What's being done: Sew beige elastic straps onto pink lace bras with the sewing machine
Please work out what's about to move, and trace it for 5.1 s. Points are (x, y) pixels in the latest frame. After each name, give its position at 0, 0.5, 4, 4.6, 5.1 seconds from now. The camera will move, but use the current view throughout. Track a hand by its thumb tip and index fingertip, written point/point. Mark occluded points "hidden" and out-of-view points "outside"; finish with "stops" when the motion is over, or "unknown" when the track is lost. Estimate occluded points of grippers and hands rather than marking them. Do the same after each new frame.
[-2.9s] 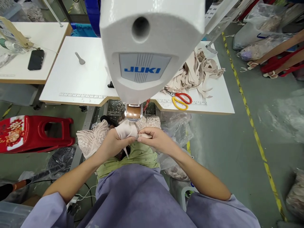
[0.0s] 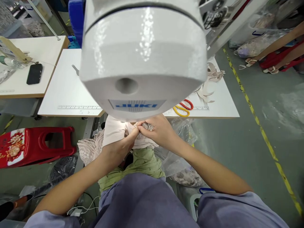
pink lace bra: (121, 132) (121, 134) (124, 132) (150, 157) (139, 152)
left hand: (131, 139)/(144, 129) (132, 141)/(135, 127) (133, 141)/(121, 123) (148, 179)/(147, 160) (143, 152)/(139, 163)

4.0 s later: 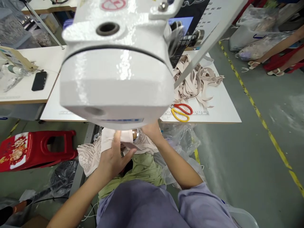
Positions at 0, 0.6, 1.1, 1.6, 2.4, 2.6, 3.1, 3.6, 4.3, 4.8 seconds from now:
pink lace bra: (121, 138) (147, 164) (137, 158) (133, 160) (127, 158) (124, 157) (123, 159) (121, 161) (119, 159) (119, 158)
red and yellow scissors: (179, 111) (179, 111) (179, 111) (179, 111) (175, 113) (182, 125) (143, 165) (151, 172) (141, 166) (168, 122)
left hand: (131, 147)/(118, 129) (144, 188)/(144, 167) (140, 159)/(136, 170) (132, 160)/(135, 166) (122, 152)/(122, 161) (120, 152)/(123, 158) (122, 154)/(125, 162) (119, 154)/(118, 163) (119, 154)/(118, 163) (116, 152)/(119, 162)

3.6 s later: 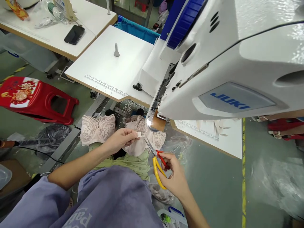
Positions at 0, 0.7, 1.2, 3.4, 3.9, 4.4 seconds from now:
pink lace bra: (138, 141) (135, 139) (138, 137) (139, 121) (139, 121) (142, 121)
red and yellow scissors: (158, 161) (150, 154) (203, 122) stops
left hand: (139, 134)/(133, 142) (138, 134)/(133, 142) (138, 131)/(136, 141) (149, 137)/(151, 123) (148, 137)/(152, 123) (146, 139)/(146, 115)
right hand: (157, 167)/(159, 155) (150, 157)/(150, 149) (186, 137)/(192, 128) unknown

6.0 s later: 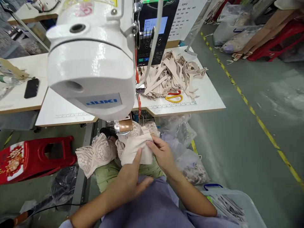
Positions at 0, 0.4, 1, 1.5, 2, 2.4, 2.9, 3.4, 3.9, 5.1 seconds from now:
pink lace bra: (137, 148) (139, 148) (131, 162) (132, 163) (140, 142) (128, 143) (112, 149) (127, 136) (127, 136) hidden
pink lace bra: (96, 154) (96, 154) (96, 154) (96, 154) (96, 154) (96, 154) (89, 172) (153, 169) (148, 159) (138, 147)
beige elastic strap: hidden hidden hidden hidden hidden hidden hidden hidden (161, 82) (145, 122)
left hand: (148, 176)/(139, 149) (132, 164)/(134, 151) (133, 162)/(135, 166) unknown
right hand: (146, 141)/(141, 142) (147, 146)/(145, 151) (143, 159)/(140, 162) (141, 148)/(134, 152) (213, 125)/(207, 125) (142, 133)/(145, 125) (124, 158)/(125, 140) (155, 169)/(162, 168) (156, 78)/(159, 83) (145, 119)/(145, 120)

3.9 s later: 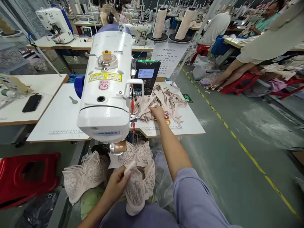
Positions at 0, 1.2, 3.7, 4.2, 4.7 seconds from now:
pink lace bra: (140, 182) (133, 168) (125, 169) stops
beige elastic strap: (153, 109) (139, 145) hidden hidden hidden
left hand: (131, 171)/(126, 179) (123, 157)/(128, 148) (116, 153)/(121, 151) (111, 153)/(116, 150) (113, 153)/(118, 150)
right hand: (149, 105)/(151, 109) (139, 141)/(139, 142) unknown

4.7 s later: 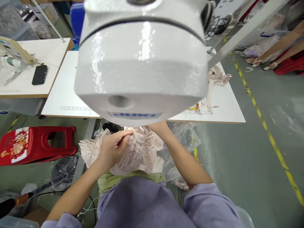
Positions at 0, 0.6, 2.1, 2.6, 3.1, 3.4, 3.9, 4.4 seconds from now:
pink lace bra: (139, 151) (143, 157) (132, 169) stops
thread snips on a red cord: hidden hidden hidden hidden hidden (144, 157) (157, 150) (164, 147)
left hand: (127, 136)/(132, 133) (134, 154)/(139, 152) (131, 148)/(134, 148) (131, 141)/(131, 144) (135, 140)/(134, 144) (136, 143)/(134, 148) (132, 135)/(131, 141) (129, 125)/(127, 134)

